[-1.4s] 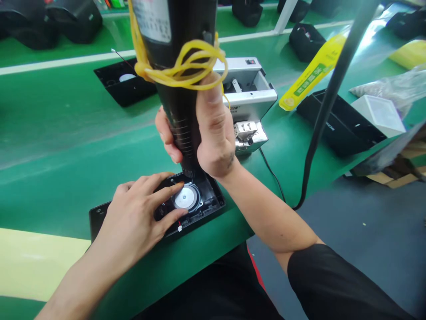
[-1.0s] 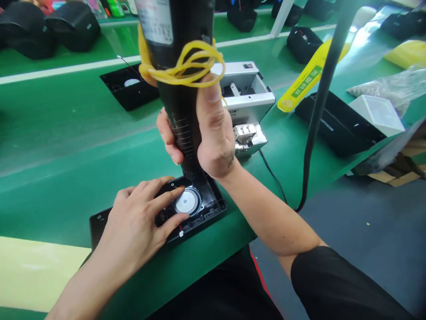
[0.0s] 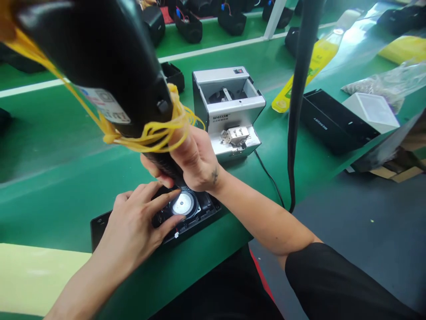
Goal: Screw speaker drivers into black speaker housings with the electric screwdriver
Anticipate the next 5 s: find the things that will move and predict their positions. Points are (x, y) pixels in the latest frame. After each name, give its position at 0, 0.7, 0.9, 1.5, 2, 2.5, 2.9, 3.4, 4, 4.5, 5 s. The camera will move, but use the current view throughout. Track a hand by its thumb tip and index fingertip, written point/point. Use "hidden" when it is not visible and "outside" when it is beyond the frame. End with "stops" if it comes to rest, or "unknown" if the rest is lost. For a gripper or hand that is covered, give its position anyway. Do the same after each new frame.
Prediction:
black electric screwdriver with yellow bands: (123, 89) hidden hidden hidden hidden (74, 121) (71, 134) (71, 149) hidden outside (252, 24)
black speaker housing with two drivers: (158, 219) (156, 220) (157, 219) (166, 219) (169, 214) (169, 213) (169, 213) (167, 216) (168, 216) (176, 215) (180, 212)
left hand: (179, 211)/(181, 194) (170, 236)/(175, 201) (164, 234)/(175, 208) (174, 235)/(182, 208) (175, 242)/(180, 208) (174, 242)/(179, 208) (174, 241)/(179, 207) (171, 239)/(180, 206) (175, 232)/(183, 210) (159, 224)/(160, 203) (158, 224)/(157, 206)

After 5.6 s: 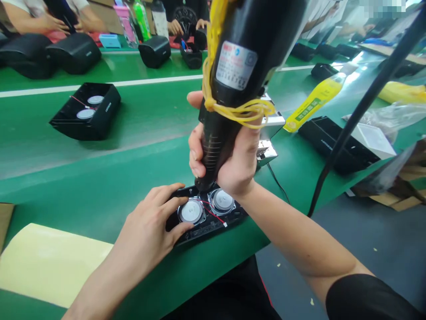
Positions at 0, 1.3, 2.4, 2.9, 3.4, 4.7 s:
black electric screwdriver with yellow bands: (230, 98) (198, 132) (419, 25) (394, 60) hidden (136, 135)
left hand: (189, 220)/(188, 202) (186, 218)/(188, 205) (179, 238)/(184, 208) (174, 227)/(175, 198) (187, 217)/(164, 186) (189, 219)/(169, 196)
right hand: (261, 88)/(192, 105) (207, 155)/(184, 165) outside/(350, 36) outside/(336, 57) unknown

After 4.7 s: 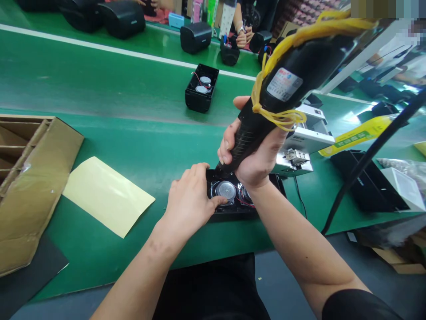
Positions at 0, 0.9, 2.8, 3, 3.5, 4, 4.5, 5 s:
black electric screwdriver with yellow bands: (266, 107) (258, 119) outside (403, 184) (388, 182) (389, 188) (386, 194) outside
left hand: (222, 197)/(210, 172) (217, 193)/(208, 174) (241, 207)/(254, 190) (239, 208)/(253, 190) (241, 207)/(254, 190) (245, 209)/(255, 189) stops
right hand: (289, 117)/(236, 104) (279, 132)/(228, 129) outside outside/(404, 160) outside/(381, 160) outside/(369, 179) (361, 211)/(361, 179) outside

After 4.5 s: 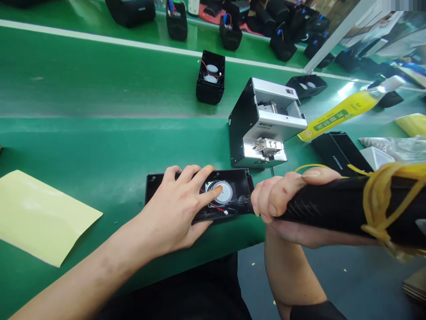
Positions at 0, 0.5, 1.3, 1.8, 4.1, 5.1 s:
black electric screwdriver with yellow bands: (346, 204) outside (422, 150) hidden outside hidden
left hand: (209, 214)/(222, 190) (210, 212)/(221, 190) (200, 210)/(214, 186) (201, 213)/(213, 187) (201, 208)/(214, 187) (184, 219)/(197, 191)

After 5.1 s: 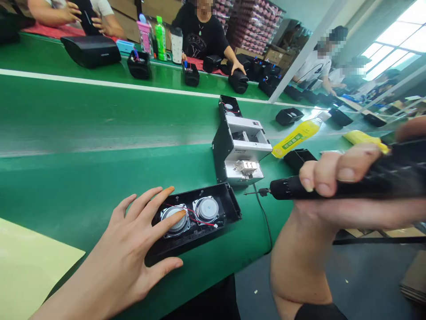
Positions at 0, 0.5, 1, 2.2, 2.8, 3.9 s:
black electric screwdriver with yellow bands: (379, 176) (265, 206) (246, 200) (247, 229) (344, 122) hidden
black speaker housing with two drivers: (187, 222) (177, 224) (173, 224) (175, 226) (189, 224) (169, 232)
left hand: (175, 246)/(186, 214) (173, 243)/(184, 220) (174, 243)/(184, 221) (172, 248)/(184, 222) (166, 234)/(180, 217) (165, 254)/(171, 223)
right hand: outside/(406, 131) (322, 212)/(254, 172) (282, 204)/(226, 177) (235, 221)/(198, 213) (378, 131)/(315, 114) unknown

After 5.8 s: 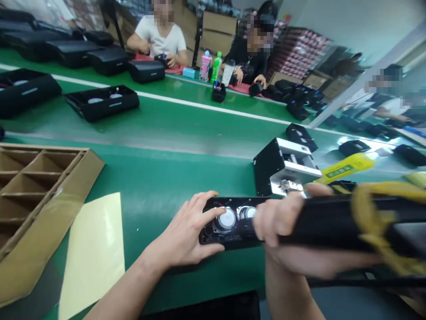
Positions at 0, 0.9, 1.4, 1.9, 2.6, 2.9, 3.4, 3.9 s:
black speaker housing with two drivers: (236, 221) (203, 127) (197, 117) stops
pale yellow paper sheet: (95, 254) (95, 254) (95, 254) (95, 254) (98, 226) (103, 219) stops
cardboard divider tray: (27, 204) (27, 204) (27, 204) outside outside outside outside outside
left hand: (218, 244)/(226, 213) (197, 145)/(185, 151) (197, 125)/(190, 119) (27, 230)/(25, 219) outside/(8, 272) outside/(12, 269) outside outside

